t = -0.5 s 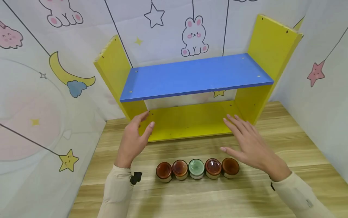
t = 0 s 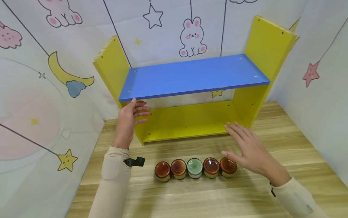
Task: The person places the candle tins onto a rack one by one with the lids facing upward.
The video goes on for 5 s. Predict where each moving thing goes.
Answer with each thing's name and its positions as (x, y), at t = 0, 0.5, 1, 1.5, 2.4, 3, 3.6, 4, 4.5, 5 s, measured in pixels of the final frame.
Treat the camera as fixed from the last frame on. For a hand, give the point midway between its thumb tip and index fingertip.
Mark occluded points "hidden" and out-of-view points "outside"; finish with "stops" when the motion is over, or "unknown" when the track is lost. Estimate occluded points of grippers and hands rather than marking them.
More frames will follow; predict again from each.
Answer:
left hand: (139, 101) (131, 92) (131, 92) (131, 91) (134, 94) stops
right hand: (220, 139) (222, 146) (223, 150) (223, 150) (224, 153) (223, 157) (222, 159) (221, 160) (219, 163) (219, 163)

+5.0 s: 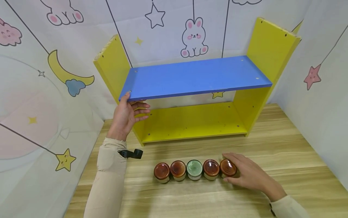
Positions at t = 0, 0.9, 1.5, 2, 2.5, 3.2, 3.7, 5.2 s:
right hand: (219, 165) (219, 166) (219, 168) (220, 168) (223, 167) (224, 163) (227, 167) (222, 167)

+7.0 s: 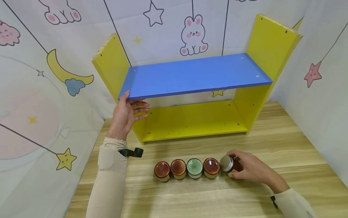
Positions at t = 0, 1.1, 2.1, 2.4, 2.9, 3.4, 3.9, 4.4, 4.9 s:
amber candle jar with silver lid: (231, 164) (229, 166) (229, 167) (229, 167) (229, 167) (229, 166) (230, 165) (230, 159) (232, 149)
right hand: (223, 164) (222, 165) (223, 164) (222, 164) (222, 164) (223, 164) (224, 160) (224, 155) (226, 144)

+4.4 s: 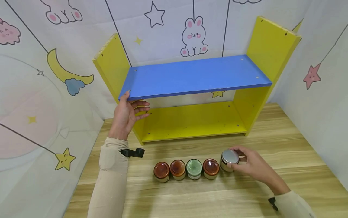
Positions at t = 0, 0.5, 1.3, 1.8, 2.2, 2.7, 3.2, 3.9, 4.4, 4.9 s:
amber candle jar with silver lid: (229, 160) (232, 151) (233, 133) (235, 119) (237, 109) (238, 100) (240, 87) (238, 80) (237, 77) (237, 75)
right hand: (224, 156) (226, 145) (229, 129) (232, 114) (233, 104) (235, 94) (237, 81) (235, 73) (234, 71) (232, 67)

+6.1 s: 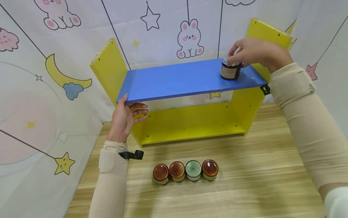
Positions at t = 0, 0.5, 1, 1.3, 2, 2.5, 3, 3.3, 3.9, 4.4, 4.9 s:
amber candle jar with silver lid: (231, 68) (232, 63) (233, 59) (234, 57) stops
right hand: (223, 60) (224, 56) (225, 52) (225, 49) (226, 50) (228, 47) (235, 46) (240, 59) (234, 94) (225, 118) (219, 131)

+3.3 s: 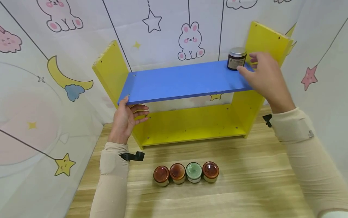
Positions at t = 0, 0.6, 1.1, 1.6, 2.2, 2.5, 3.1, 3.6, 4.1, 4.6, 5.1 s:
right hand: (241, 61) (235, 96) (226, 120) (220, 132) (217, 146) (215, 150) (209, 160) (205, 166) (202, 168) stops

